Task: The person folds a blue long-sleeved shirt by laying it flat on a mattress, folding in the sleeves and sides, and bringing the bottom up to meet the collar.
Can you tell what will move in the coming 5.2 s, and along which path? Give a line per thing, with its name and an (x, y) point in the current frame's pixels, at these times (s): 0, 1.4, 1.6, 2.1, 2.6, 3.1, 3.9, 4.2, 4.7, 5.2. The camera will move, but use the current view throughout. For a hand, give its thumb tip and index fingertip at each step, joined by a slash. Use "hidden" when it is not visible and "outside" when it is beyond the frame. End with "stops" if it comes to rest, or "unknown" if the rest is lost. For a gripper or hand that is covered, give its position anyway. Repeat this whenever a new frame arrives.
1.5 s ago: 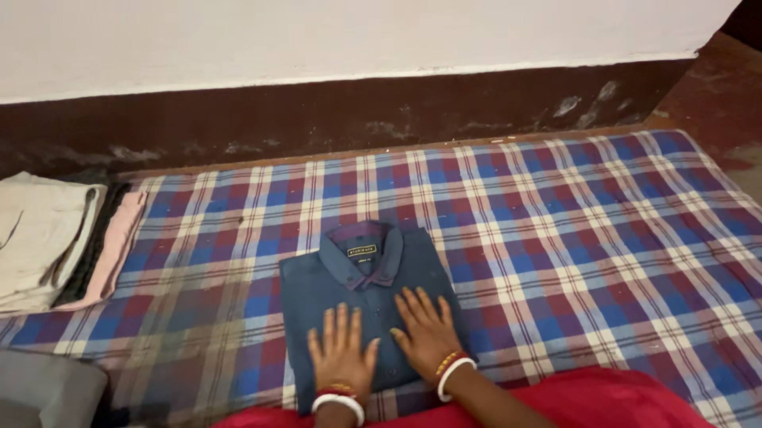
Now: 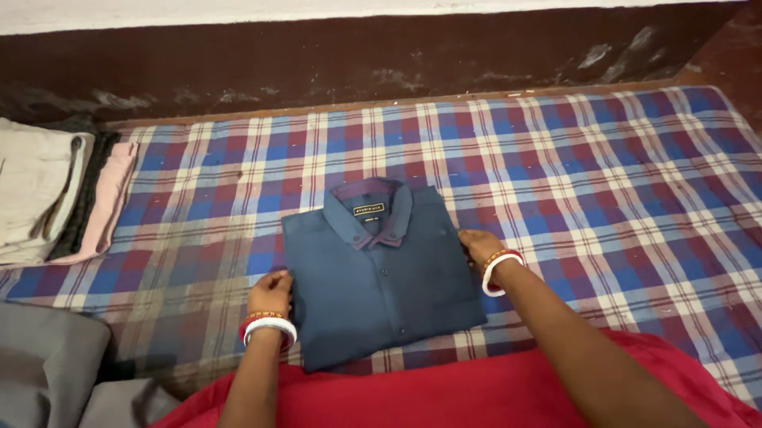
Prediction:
folded blue collared shirt: (381, 273) (380, 278) (382, 277) (380, 277) (375, 274) (374, 275) (374, 273) (371, 273) (374, 273) (373, 259)
left hand: (289, 276)/(286, 273) (288, 222)/(293, 233) (288, 224)/(286, 226) (276, 238)/(274, 246) (282, 315)/(288, 323) (288, 312)/(295, 316) (291, 346)/(295, 340) (295, 353)/(293, 347) (301, 351)/(303, 347) (274, 302)/(271, 300)
right hand: (459, 230)/(455, 242) (439, 187)/(430, 187) (435, 185)/(438, 193) (449, 199)/(449, 200) (475, 274)/(463, 275) (465, 266)/(462, 277) (482, 306)/(469, 300) (479, 311)/(471, 296) (470, 308)/(465, 300) (480, 272)/(482, 266)

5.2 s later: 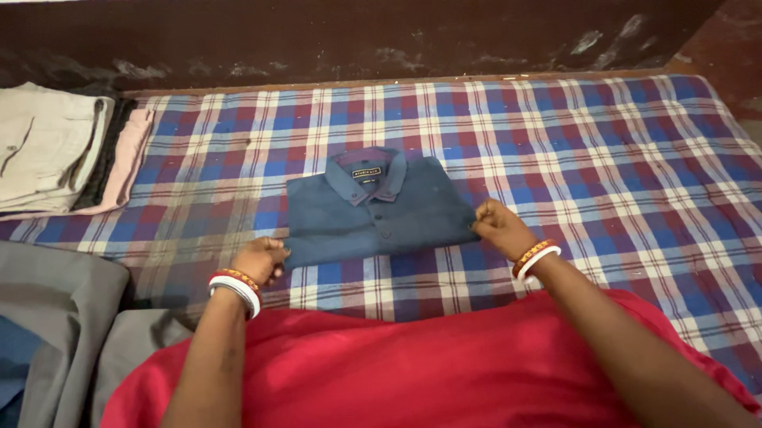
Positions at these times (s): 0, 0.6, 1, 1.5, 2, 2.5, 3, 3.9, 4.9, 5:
folded blue collared shirt: (379, 214) (378, 228) (379, 228) (383, 226) (381, 236) (385, 232) (386, 232) (381, 228) (389, 220) (389, 220)
left hand: (289, 249)/(285, 249) (296, 293)/(297, 291) (303, 288)/(300, 291) (297, 281)/(295, 282) (288, 294)/(292, 293) (304, 274)/(302, 283) (301, 288)/(301, 294) (302, 297)/(294, 303) (351, 236)/(328, 211) (337, 232)/(313, 211)
right hand: (475, 228)/(477, 224) (479, 262)/(471, 257) (473, 262)/(466, 260) (482, 248)/(482, 249) (484, 260)/(478, 260) (472, 251)/(477, 255) (474, 245)/(477, 230) (482, 274)/(478, 274) (426, 232)/(436, 201) (441, 222)/(451, 192)

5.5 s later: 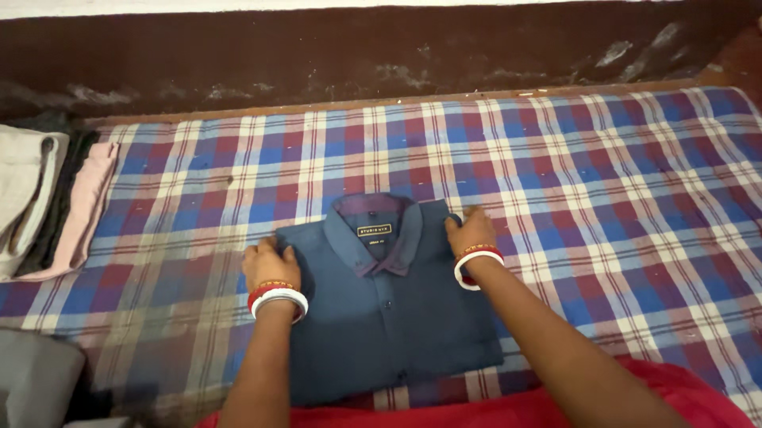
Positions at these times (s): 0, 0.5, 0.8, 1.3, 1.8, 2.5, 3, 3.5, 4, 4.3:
folded blue collared shirt: (385, 300) (385, 294) (381, 293) (384, 280) stops
left hand: (291, 248)/(272, 234) (282, 245)/(274, 242) (273, 231)/(268, 232) (368, 307)/(353, 284) (368, 280)/(353, 252) (329, 239)/(303, 215) (372, 280)/(364, 253) (371, 278)/(364, 246) (382, 284)/(364, 242) (374, 277)/(360, 248)
right hand: (448, 219)/(467, 208) (448, 211)/(454, 213) (445, 204)/(450, 201) (395, 339)/(385, 307) (405, 260)/(408, 240) (419, 231)/(421, 202) (419, 233)/(422, 207) (380, 252)/(367, 229) (382, 238)/(381, 232) (396, 267)/(405, 229)

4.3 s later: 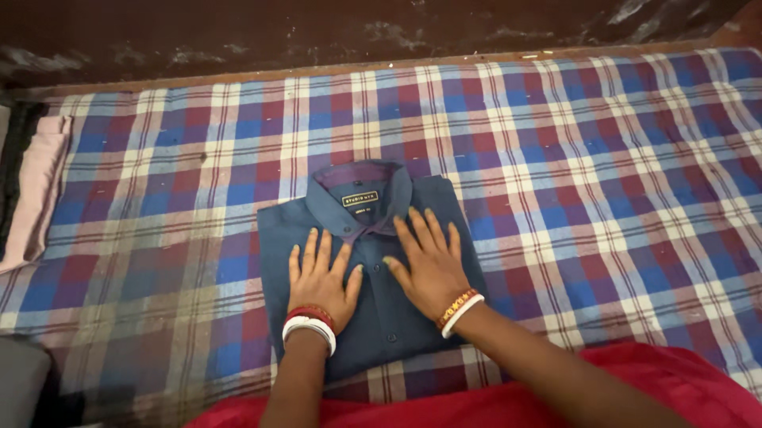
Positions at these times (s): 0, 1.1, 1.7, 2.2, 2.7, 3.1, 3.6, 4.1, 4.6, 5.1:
folded blue collared shirt: (374, 269) (363, 277) (359, 274) (304, 261) (27, 246) outside outside outside outside outside
left hand: (363, 270)/(347, 239) (298, 296)/(235, 280) (285, 304)/(261, 294) (181, 262)/(176, 250) outside outside outside outside outside outside
right hand: (387, 260)/(396, 218) (446, 259)/(468, 238) (435, 262)/(441, 247) (382, 237)/(383, 207) (145, 211)/(156, 166) outside outside outside outside outside

